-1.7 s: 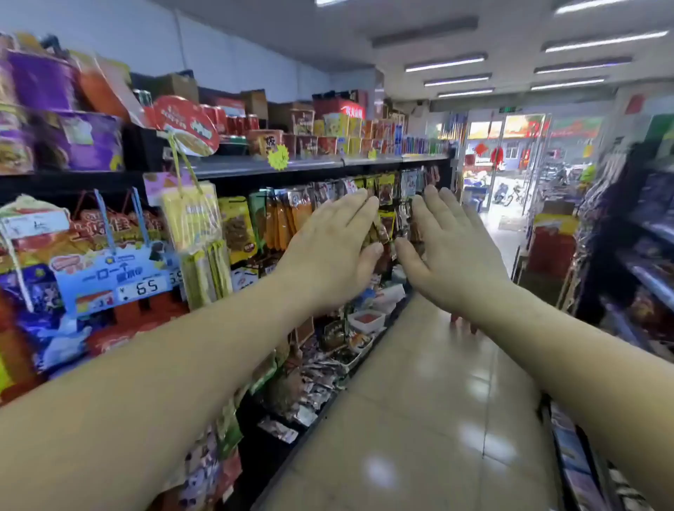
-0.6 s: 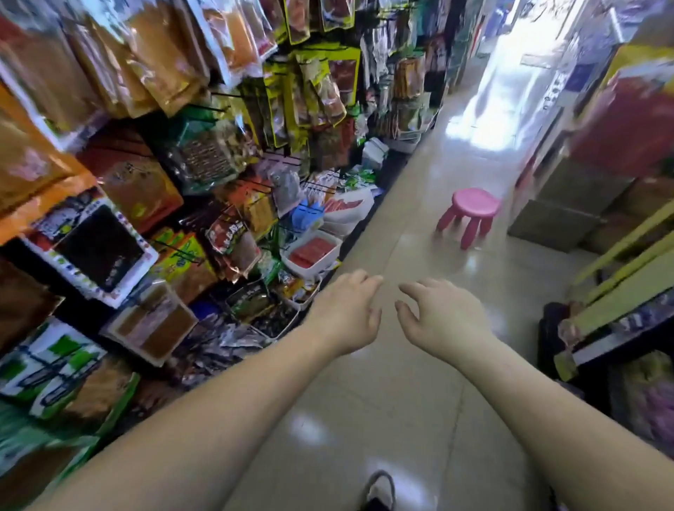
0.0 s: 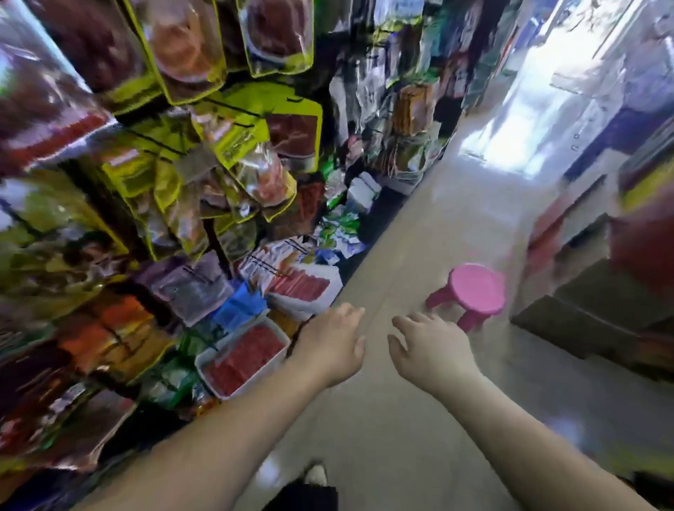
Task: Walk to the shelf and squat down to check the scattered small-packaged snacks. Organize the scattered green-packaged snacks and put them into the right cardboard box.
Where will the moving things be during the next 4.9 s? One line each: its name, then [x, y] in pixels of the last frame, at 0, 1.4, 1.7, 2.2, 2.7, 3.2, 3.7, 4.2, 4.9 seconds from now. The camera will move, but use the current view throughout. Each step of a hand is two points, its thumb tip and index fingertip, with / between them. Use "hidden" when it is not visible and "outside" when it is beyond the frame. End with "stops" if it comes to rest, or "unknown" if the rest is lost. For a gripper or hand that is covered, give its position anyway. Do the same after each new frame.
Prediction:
left hand: [363, 336]/[360, 306] [394, 145]/[382, 149] [394, 167]/[387, 174] [377, 215]/[373, 219] [381, 216]/[370, 218] [362, 220]/[352, 216] [357, 231]/[348, 215] [356, 238]/[354, 231] [355, 234]/[349, 226]
right hand: [391, 336]/[395, 329] [399, 129]/[391, 132] [399, 156]/[389, 159] [384, 204]/[379, 205] [390, 206]/[386, 210] [367, 210]/[362, 214] [364, 218]/[359, 213] [363, 220]/[357, 215] [360, 230]/[353, 222]

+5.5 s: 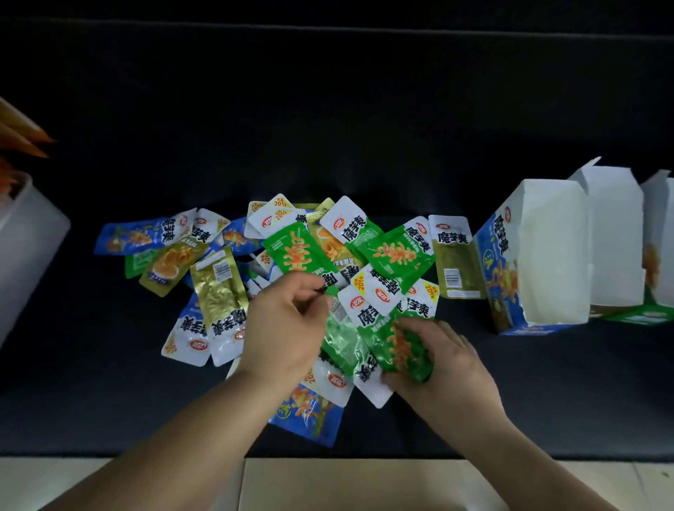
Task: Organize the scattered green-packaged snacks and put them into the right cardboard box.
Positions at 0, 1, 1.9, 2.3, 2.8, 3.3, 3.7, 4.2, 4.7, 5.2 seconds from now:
bunch of green snack packets: [388, 335] [357, 324] [421, 372] [420, 364] [419, 365] [418, 376] [474, 398] [468, 400] [441, 385] [507, 431]
left hand: [325, 295]/[324, 281] [311, 293]/[315, 244] [406, 341]/[411, 307] [395, 372]/[396, 362] [413, 342]/[409, 316] [408, 365]/[402, 292] [405, 378]/[397, 353] [416, 390]/[391, 330] [429, 364]/[410, 362] [533, 410]/[503, 338]
right hand: [385, 375]/[396, 317] [390, 340]/[397, 279] [430, 359]/[448, 320] [434, 351]/[440, 315] [435, 360]/[435, 320] [421, 351]/[443, 294] [473, 372]/[481, 320] [478, 399]/[467, 364] [470, 399]/[479, 359] [511, 401]/[532, 340]

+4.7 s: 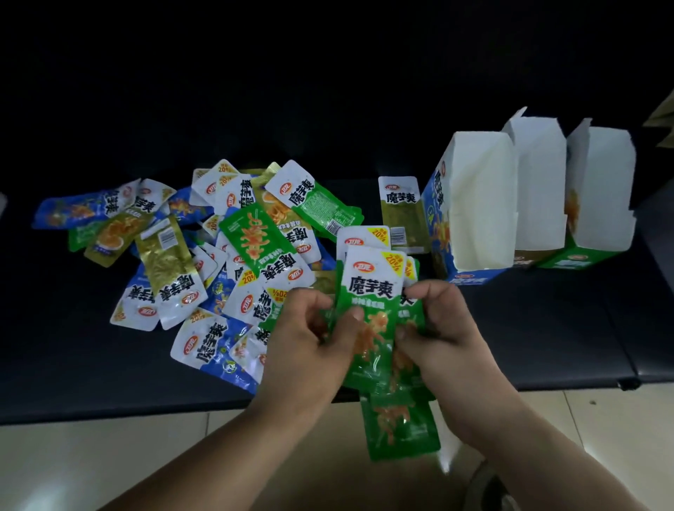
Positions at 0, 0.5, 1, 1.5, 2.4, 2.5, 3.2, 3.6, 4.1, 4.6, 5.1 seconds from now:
bunch of green snack packets: [379, 332] [440, 369] [550, 374] [555, 344] [537, 329] [546, 332] [515, 335] stops
bunch of green snack packets: [314, 200] [314, 200] [314, 200] [314, 200] [314, 200] [314, 200] [314, 200] [314, 200] [328, 208] [276, 249] [277, 268]
gold snack packet with barcode: [403, 214] [403, 214] [403, 214] [403, 214] [403, 214] [403, 214] [403, 214] [368, 226] hidden hidden hidden
left hand: [358, 309]/[341, 309] [446, 341]/[424, 281] [562, 369]/[608, 327] [549, 410]/[534, 324] [522, 366]/[520, 314] [530, 368]/[536, 317] [349, 353]/[346, 309] [274, 336]/[294, 296] [253, 358]/[246, 303] [192, 334]/[187, 283] [267, 293]/[255, 236]
right hand: [400, 340]/[404, 303] [435, 339]/[457, 284] [575, 384]/[602, 351] [570, 345]/[599, 321] [554, 352]/[593, 313] [567, 348]/[599, 313] [383, 294]/[391, 264] [329, 269]/[350, 238] [286, 300]/[304, 244] [217, 325]/[259, 267] [313, 310]/[322, 272]

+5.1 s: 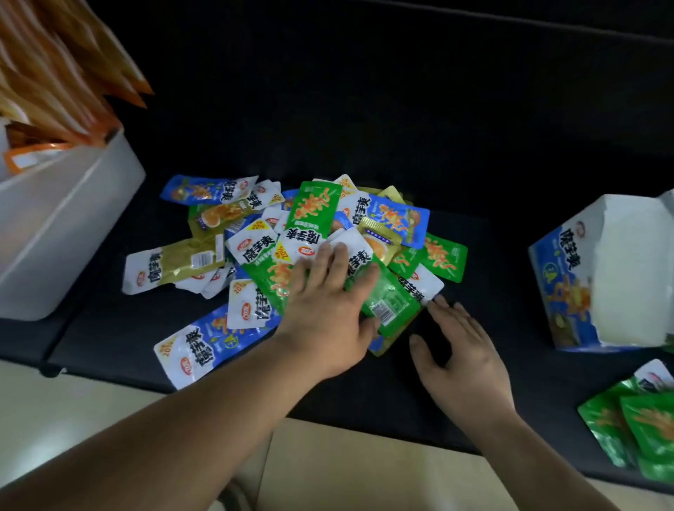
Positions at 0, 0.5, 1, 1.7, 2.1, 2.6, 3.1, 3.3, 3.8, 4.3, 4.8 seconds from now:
bunch of green snack packets: [379, 290] [405, 333] [414, 327] [421, 322] [396, 319] [397, 323] [383, 329] [384, 331] [379, 319] [382, 312] [426, 340]
left hand: [376, 315]/[374, 257] [349, 301]/[340, 237] [348, 330]/[340, 302] [387, 337]/[397, 329] [351, 333]/[360, 333] [276, 296]/[244, 243] [363, 334]/[354, 336] [365, 330]/[368, 326] [371, 316]/[373, 318] [377, 314]/[379, 316] [424, 336]/[426, 309]
right hand: [415, 342]/[427, 305] [410, 345]/[435, 296] [416, 339]/[435, 299] [434, 330]/[443, 306] [394, 333]/[410, 287] [389, 332]/[419, 276] [403, 339]/[411, 321] [407, 338]/[413, 316] [447, 295]/[441, 255] [466, 365]/[481, 347] [471, 361]/[474, 325]

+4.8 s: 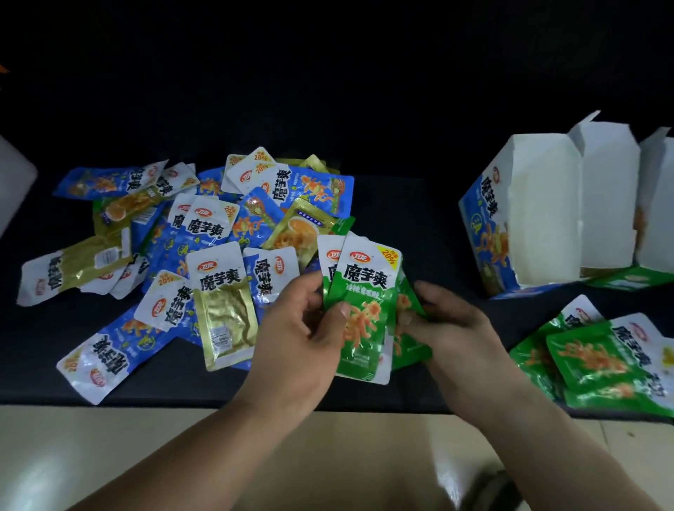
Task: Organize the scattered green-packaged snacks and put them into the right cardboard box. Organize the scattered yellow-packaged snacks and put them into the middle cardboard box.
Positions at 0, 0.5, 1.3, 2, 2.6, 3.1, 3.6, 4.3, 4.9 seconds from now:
bunch of green snack packets: [363, 308] [446, 351] [565, 327] [580, 321] stops
gold snack packet with barcode: hidden [341, 273] [341, 273] [341, 273] [327, 283] [332, 292] [375, 288] [382, 330] [375, 355]
gold snack packet with food picture: [297, 234] [297, 234] [297, 234] [297, 234] [292, 243] [313, 281] [329, 265] [407, 346] [405, 356]
left hand: [343, 303]/[342, 275] [450, 341]/[461, 305] [577, 351]/[581, 317] [440, 348]/[455, 326] [291, 340]/[295, 311] [303, 317]/[298, 275] [354, 298]/[346, 286] [327, 329]/[322, 300] [282, 319]/[284, 282]
right hand: [397, 322]/[400, 286] [503, 346]/[482, 365] [617, 343]/[635, 342] [491, 350]/[488, 338] [322, 303]/[336, 266] [346, 317]/[348, 269] [363, 347]/[374, 312] [396, 349]/[385, 310] [357, 328]/[369, 300]

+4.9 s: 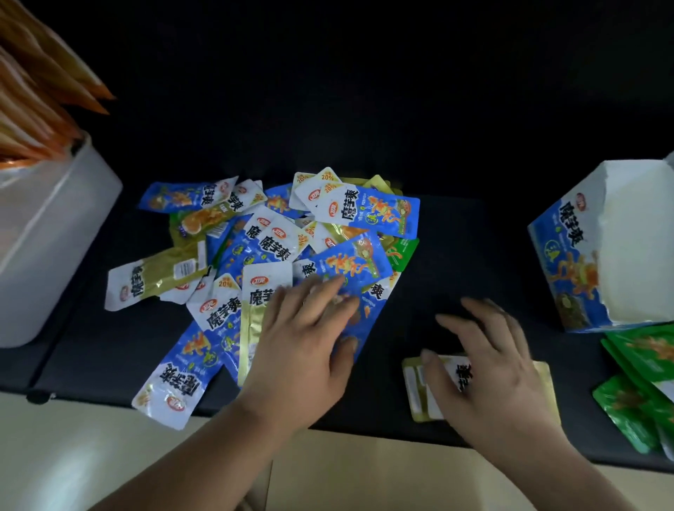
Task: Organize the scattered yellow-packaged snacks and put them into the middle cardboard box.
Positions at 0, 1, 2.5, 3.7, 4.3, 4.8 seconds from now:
gold snack packet with food picture: hidden [381, 233] [381, 233] hidden [431, 256] [389, 265]
blue snack packet: [372, 210] [360, 295] [475, 240] [503, 223] stops
pair of blue snack packets: hidden [350, 337] [323, 274] [414, 274] [478, 253] [477, 252]
left hand: [349, 340]/[351, 303] [350, 300]/[346, 251] [342, 312]/[341, 314] [380, 292]/[365, 233] [423, 299]/[434, 256] [388, 295]/[383, 277]
right hand: [429, 355]/[439, 326] [417, 271]/[408, 247] [452, 281]/[450, 263] [433, 271]/[443, 256] [492, 252]/[487, 233] [476, 287]/[465, 263]

